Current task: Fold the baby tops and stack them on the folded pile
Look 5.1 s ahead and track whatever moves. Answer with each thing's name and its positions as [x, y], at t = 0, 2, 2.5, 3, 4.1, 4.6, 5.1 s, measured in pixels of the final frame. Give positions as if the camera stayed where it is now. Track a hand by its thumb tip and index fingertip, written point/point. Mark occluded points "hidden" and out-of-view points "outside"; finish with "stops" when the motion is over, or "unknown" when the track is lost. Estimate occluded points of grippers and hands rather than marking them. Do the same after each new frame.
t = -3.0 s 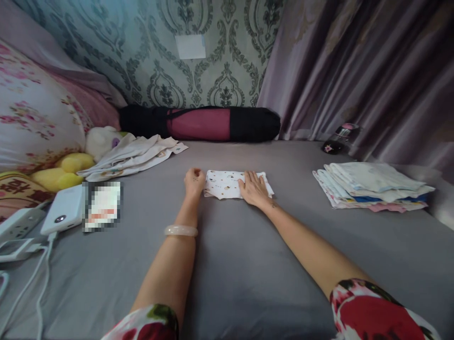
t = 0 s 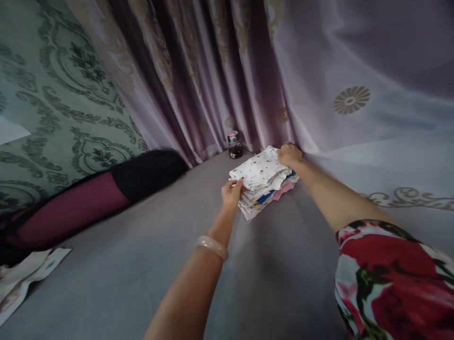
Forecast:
white baby top with small colorful print: [259, 168] hidden hidden hidden hidden [143, 237] [143, 237]
pale pink long-sleeved baby top: [16, 276] [16, 276] [16, 276] [7, 293] [8, 286] [99, 243] [129, 221]
left hand: [243, 178]/[243, 183] [97, 277]/[99, 272] [95, 277]/[99, 274] outside outside outside outside
right hand: [277, 151]/[281, 151] [195, 207]/[193, 185] [120, 298]/[132, 270] unknown

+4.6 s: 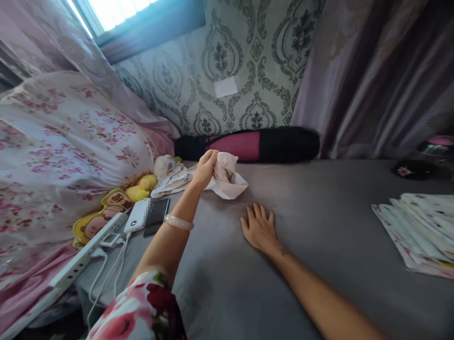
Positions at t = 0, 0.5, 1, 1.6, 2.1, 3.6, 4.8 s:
pale pink long-sleeved baby top: [226, 176] [250, 175] [252, 209] [255, 199] [253, 197] [246, 257] [243, 252]
left hand: [217, 151]/[220, 158] [225, 99]/[225, 112] [274, 164]/[272, 171] [237, 193]/[233, 186] [211, 179]/[213, 182] [233, 215]/[232, 213] [218, 215]/[219, 223]
right hand: [245, 217]/[248, 207] [286, 190]/[282, 191] [274, 186]/[273, 183] [277, 180]/[278, 183] [288, 175]/[291, 174] [248, 212]/[247, 206] unknown

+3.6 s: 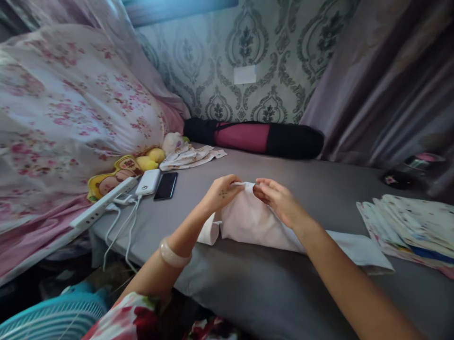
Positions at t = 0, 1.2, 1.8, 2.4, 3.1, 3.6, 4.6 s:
pale pink long-sleeved baby top: [252, 219] [247, 219] [265, 219] [264, 202] [278, 162] [276, 158] [262, 235]
left hand: [243, 188]/[242, 187] [228, 188]/[226, 196] [247, 194]/[246, 195] [230, 173]/[229, 176] [241, 118]/[239, 121] unknown

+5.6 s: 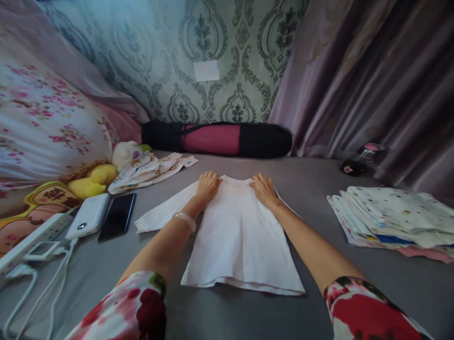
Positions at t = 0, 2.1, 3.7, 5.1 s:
pale pink long-sleeved baby top: [239, 234] [237, 214] [236, 211] [237, 216]
left hand: [221, 180]/[219, 180] [168, 180]/[167, 175] [205, 194]/[204, 190] [194, 243]/[197, 235]
right hand: [251, 183]/[251, 181] [317, 189]/[311, 190] unknown

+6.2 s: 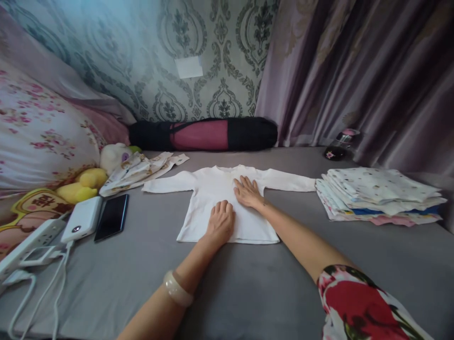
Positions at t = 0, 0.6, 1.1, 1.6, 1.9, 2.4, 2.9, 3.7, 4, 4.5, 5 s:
left hand: [233, 214]/[233, 212] [242, 220]/[236, 204] [246, 225]/[236, 204] [224, 206]/[217, 196] [222, 206]/[206, 195] [219, 207]/[203, 197] [223, 208]/[217, 197] [256, 185]/[256, 178] [259, 184]/[258, 174] [267, 189]/[258, 173] unknown
right hand: [235, 188]/[236, 180] [236, 173]/[239, 167] [242, 167]/[242, 166] [219, 166]/[216, 165] [211, 167]/[211, 168] [217, 170]/[214, 170] unknown

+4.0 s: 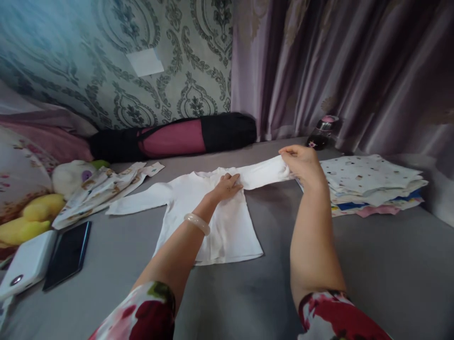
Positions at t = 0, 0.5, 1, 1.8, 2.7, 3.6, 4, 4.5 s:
left hand: [241, 186]/[239, 175] [248, 192]/[239, 173] unknown
right hand: [283, 154]/[278, 153] [274, 149]/[270, 148] [239, 157]/[235, 156] [200, 181]/[201, 176] [213, 185]/[222, 176] [224, 178]/[234, 170] [218, 177]/[226, 168] [211, 180]/[217, 171]

